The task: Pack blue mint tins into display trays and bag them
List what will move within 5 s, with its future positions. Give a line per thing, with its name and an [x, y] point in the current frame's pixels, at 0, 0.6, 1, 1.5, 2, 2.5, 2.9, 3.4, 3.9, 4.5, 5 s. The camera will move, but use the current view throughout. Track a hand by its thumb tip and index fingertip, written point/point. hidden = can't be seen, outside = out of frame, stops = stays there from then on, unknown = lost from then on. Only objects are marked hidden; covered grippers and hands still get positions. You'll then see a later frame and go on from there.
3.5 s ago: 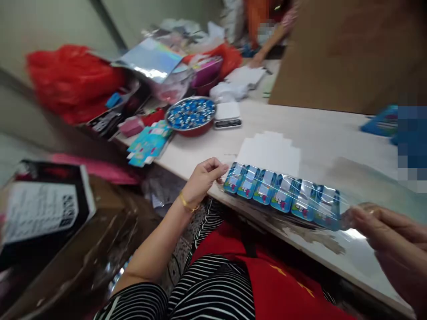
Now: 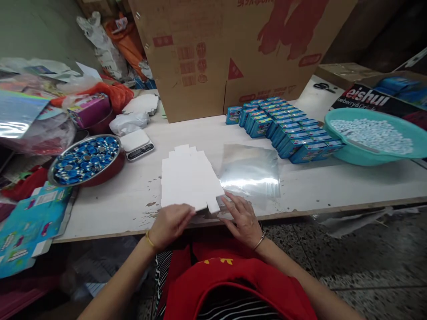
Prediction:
blue and white cardboard display tray: [189, 181] [195, 202] [196, 199] [200, 194] [199, 193] [199, 190] [199, 187] [197, 185] [198, 188] [197, 185] [207, 202]
left hand: [193, 215]/[195, 215] [186, 253]/[193, 237] [183, 236]/[187, 235] [204, 222]/[202, 224] [205, 221]/[205, 224] [206, 218]/[204, 224] [209, 222]/[217, 206] [205, 215]/[206, 203] [200, 225]/[188, 202] [200, 218]/[203, 221] [216, 194]/[216, 192]
right hand: [224, 217]/[220, 199] [224, 226]/[221, 227] [225, 227]/[220, 225] [227, 217]/[222, 215] [225, 230]/[215, 223] [226, 229]/[212, 221] [222, 220]/[212, 214] [218, 221]/[207, 211] [208, 218]/[207, 218] [215, 217]/[226, 195] [227, 196]/[211, 186]

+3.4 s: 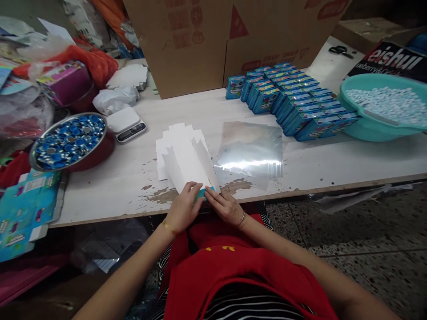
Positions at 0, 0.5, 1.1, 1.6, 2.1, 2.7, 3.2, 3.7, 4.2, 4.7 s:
blue and white cardboard display tray: [191, 167] [193, 170] [191, 167] [202, 184] [196, 183] [199, 185] [198, 184] [199, 177] stops
left hand: [200, 197]/[202, 185] [196, 207]/[182, 185] [196, 200]/[199, 203] [212, 175]/[212, 174] [191, 168]/[191, 168] [192, 170]/[193, 171] [190, 167]/[194, 169] [193, 184]/[192, 185] [189, 193]/[192, 190] [193, 190]/[187, 191]
right hand: [214, 203]/[202, 194] [205, 200]/[203, 200] [212, 199]/[223, 176] [224, 177]/[207, 168] [216, 179]/[208, 168] [217, 173]/[214, 173] [217, 169]/[211, 170] [212, 167]/[209, 163] [215, 190]/[211, 189] [213, 190]/[210, 181]

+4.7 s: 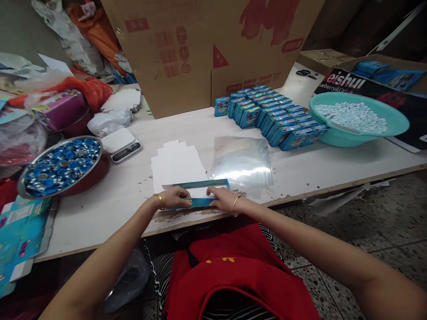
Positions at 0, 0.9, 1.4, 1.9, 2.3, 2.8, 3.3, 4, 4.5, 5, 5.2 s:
blue and white cardboard display tray: [197, 194] [197, 194] [200, 202] [209, 193] [207, 188] [205, 185] [204, 185] [202, 183] [204, 177] [266, 174] [296, 175]
left hand: [193, 206]/[186, 207] [196, 213]/[195, 214] [183, 208]/[188, 193] [202, 221]/[199, 221] [208, 216]/[212, 203] [208, 210]/[193, 191] [206, 207]/[188, 193] [203, 210]/[211, 212] [213, 205]/[218, 201] [305, 123]/[288, 100] [307, 125]/[291, 103]
right hand: [212, 204]/[208, 195] [215, 200]/[209, 195] [199, 236]/[201, 219] [220, 217]/[217, 218] [226, 224]/[217, 213] [219, 206]/[214, 199] [218, 218]/[215, 202] [212, 210]/[211, 210] [217, 193]/[217, 183] [298, 181]/[285, 176] [321, 185]/[306, 180]

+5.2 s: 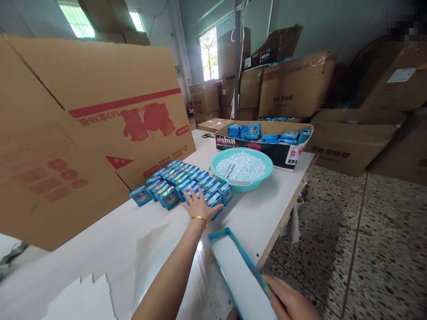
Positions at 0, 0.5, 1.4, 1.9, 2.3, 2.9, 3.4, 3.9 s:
blue and white cardboard display tray: [240, 277] [246, 267] [236, 263] [234, 253] stops
bunch of blue mint tins: [208, 205] [210, 207] [230, 227] [227, 224] stops
bunch of blue mint tins: [205, 221] [205, 221] [205, 221] [205, 221] [218, 187] [213, 189] [213, 190] hidden
left hand: [221, 204]/[200, 188] [218, 213]/[207, 187] [236, 240]/[231, 203] [215, 192]/[216, 182] [221, 196]/[217, 179] [217, 203]/[217, 180] [217, 204]/[219, 180] unknown
right hand: [265, 290]/[252, 279] [267, 279]/[259, 259] [254, 266]/[246, 248] [230, 196]/[227, 185] [223, 203]/[219, 184] [218, 209]/[216, 185] [219, 210]/[218, 187] [253, 238]/[250, 223]

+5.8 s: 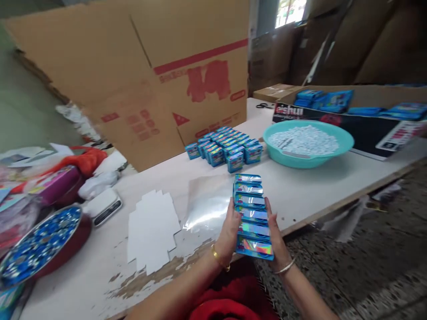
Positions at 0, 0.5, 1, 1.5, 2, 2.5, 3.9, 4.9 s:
blue and white cardboard display tray: [252, 222] [140, 240] [140, 238] [140, 238] [140, 238] [140, 238] [140, 238] hidden
bunch of blue mint tins: [249, 192] [140, 216] [137, 217] [137, 217] [137, 217] [137, 217] [137, 217] hidden
bunch of blue mint tins: [254, 235] [138, 249] [140, 247] [140, 247] [140, 247] [140, 247] [140, 247] hidden
clear plastic bag: [207, 203] [207, 203] [217, 205] [212, 214] [209, 217] [205, 209] [206, 208] [178, 222]
left hand: [239, 213]/[237, 196] [114, 234]/[138, 223] [140, 272]/[140, 243] [188, 234]/[190, 237] [180, 235]/[180, 247] [194, 202]/[195, 209] [208, 227]/[212, 221] unknown
right hand: [271, 217]/[267, 201] [146, 231]/[151, 213] [200, 226]/[196, 218] [192, 226]/[188, 218] [197, 227]/[201, 235] [196, 201]/[197, 195] [197, 211]/[190, 199] [168, 245]/[167, 240]

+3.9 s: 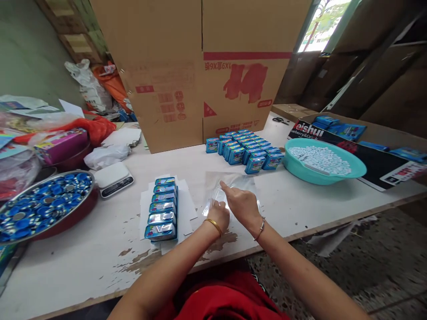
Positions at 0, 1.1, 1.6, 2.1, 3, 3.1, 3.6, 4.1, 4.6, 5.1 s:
blue and white cardboard display tray: [163, 212] hidden [117, 284] [157, 287] [169, 263] [167, 262] [168, 259] [162, 259] stops
bunch of blue mint tins: [165, 191] hidden [116, 240] [167, 246] [176, 228] [173, 228] [174, 225] [169, 227] stops
bunch of blue mint tins: [161, 221] hidden [101, 317] [148, 313] [163, 283] [162, 281] [163, 277] [155, 276] stops
clear plastic bag: [223, 197] [191, 205] [167, 215] [173, 204] [178, 193] [178, 193] [177, 192] [174, 193] [168, 191] [163, 194]
right hand: [229, 196]/[220, 184] [187, 225]/[184, 221] [175, 232]/[169, 227] [181, 222]/[178, 225] [182, 207]/[178, 206] [182, 206]/[178, 205] [184, 205]/[177, 204] [187, 212]/[181, 205] [185, 210]/[187, 217] [187, 215]/[186, 203]

